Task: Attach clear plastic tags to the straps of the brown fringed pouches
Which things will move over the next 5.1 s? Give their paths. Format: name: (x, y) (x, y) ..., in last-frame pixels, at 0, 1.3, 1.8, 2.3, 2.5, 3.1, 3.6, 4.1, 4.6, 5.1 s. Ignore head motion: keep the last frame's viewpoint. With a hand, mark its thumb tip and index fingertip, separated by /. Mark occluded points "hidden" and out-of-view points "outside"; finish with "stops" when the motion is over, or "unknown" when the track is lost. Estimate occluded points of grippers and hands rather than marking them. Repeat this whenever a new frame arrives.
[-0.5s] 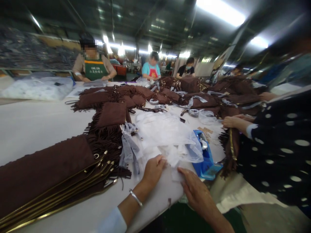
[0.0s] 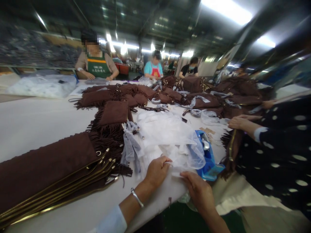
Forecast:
small clear plastic sleeve: (175, 170) (106, 200) outside outside outside outside outside outside outside outside
left hand: (167, 164)/(173, 163) (102, 215)/(106, 209) outside outside outside outside outside outside outside outside
right hand: (185, 177)/(182, 175) (113, 189)/(123, 195) outside outside outside outside outside outside outside outside

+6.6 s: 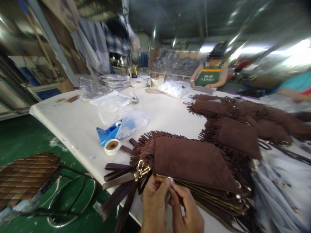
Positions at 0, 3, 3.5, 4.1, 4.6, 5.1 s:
small clear plastic sleeve: (169, 189) (171, 203) (165, 198) (164, 195) (166, 196) (168, 196)
left hand: (170, 179)/(167, 185) (171, 186)/(170, 190) (165, 184)/(166, 186) (165, 184)/(166, 188) (165, 185)/(167, 186) (166, 187)/(167, 190)
right hand: (174, 195)/(171, 186) (193, 216)/(187, 219) (173, 187)/(167, 191) (173, 184)/(167, 182) (174, 188)/(173, 187) (169, 202)/(169, 186)

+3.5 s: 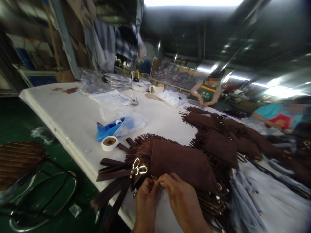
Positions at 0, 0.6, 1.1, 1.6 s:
right hand: (166, 183)/(160, 187) (166, 180)/(161, 179) (167, 184)/(165, 184) (160, 197)/(162, 183)

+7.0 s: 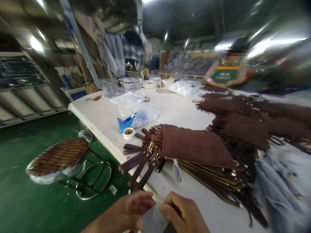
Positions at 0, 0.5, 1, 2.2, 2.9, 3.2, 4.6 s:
long clear plastic sleeve: (155, 220) (133, 200) (120, 195) (119, 202) (118, 203) (123, 199) (125, 204)
brown pouch wrist strap: hidden (142, 172) (139, 178) (138, 177) (137, 182) (143, 178) (148, 177)
left hand: (144, 230)/(152, 200) (137, 193)/(132, 202) (119, 191)/(116, 202) (118, 205)/(113, 207) (120, 197)/(118, 205) (126, 197)/(129, 199) (128, 192)/(128, 207)
right hand: (162, 203)/(167, 215) (154, 171)/(154, 176) (144, 167)/(148, 173) (130, 177)/(133, 180) (129, 184)/(130, 187) (130, 188)/(133, 192) (138, 179)/(142, 181)

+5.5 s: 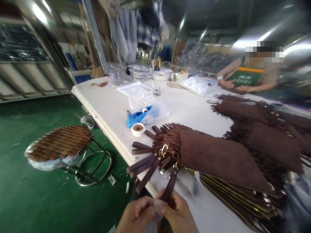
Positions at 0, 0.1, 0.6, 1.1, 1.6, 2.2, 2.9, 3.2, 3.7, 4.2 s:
long clear plastic sleeve: (154, 214) (156, 213) (146, 211) (161, 199) (166, 184) (172, 178) (175, 174) (175, 177) (177, 187) (179, 187)
brown pouch wrist strap: (170, 188) (170, 187) (159, 189) (165, 189) (166, 186) (171, 182) (172, 183) (172, 186) (175, 194) (176, 192)
left hand: (158, 207)/(161, 213) (157, 209)/(158, 217) (148, 202)/(148, 213) (166, 179)/(170, 189) (166, 170)/(170, 171) (178, 160)/(177, 171) (174, 168)/(175, 170) (176, 169)/(174, 170) (176, 173)/(178, 178) (179, 176)/(174, 175)
right hand: (158, 200)/(158, 201) (162, 197)/(161, 196) (172, 173)/(170, 177) (176, 174)/(172, 180) (174, 174)/(171, 177) (177, 176)/(173, 175) (182, 170)/(180, 170) (180, 176)/(179, 178) (178, 183)/(176, 174) (190, 181)/(189, 168)

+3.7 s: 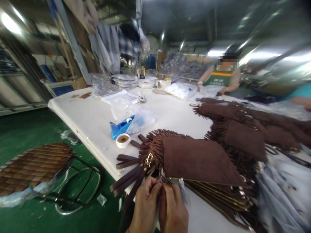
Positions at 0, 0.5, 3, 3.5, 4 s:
long clear plastic sleeve: (160, 197) (160, 198) hidden hidden (154, 202)
brown pouch wrist strap: (158, 206) (158, 204) hidden hidden (150, 215)
right hand: (161, 192)/(159, 184) (170, 189)/(168, 175) unknown

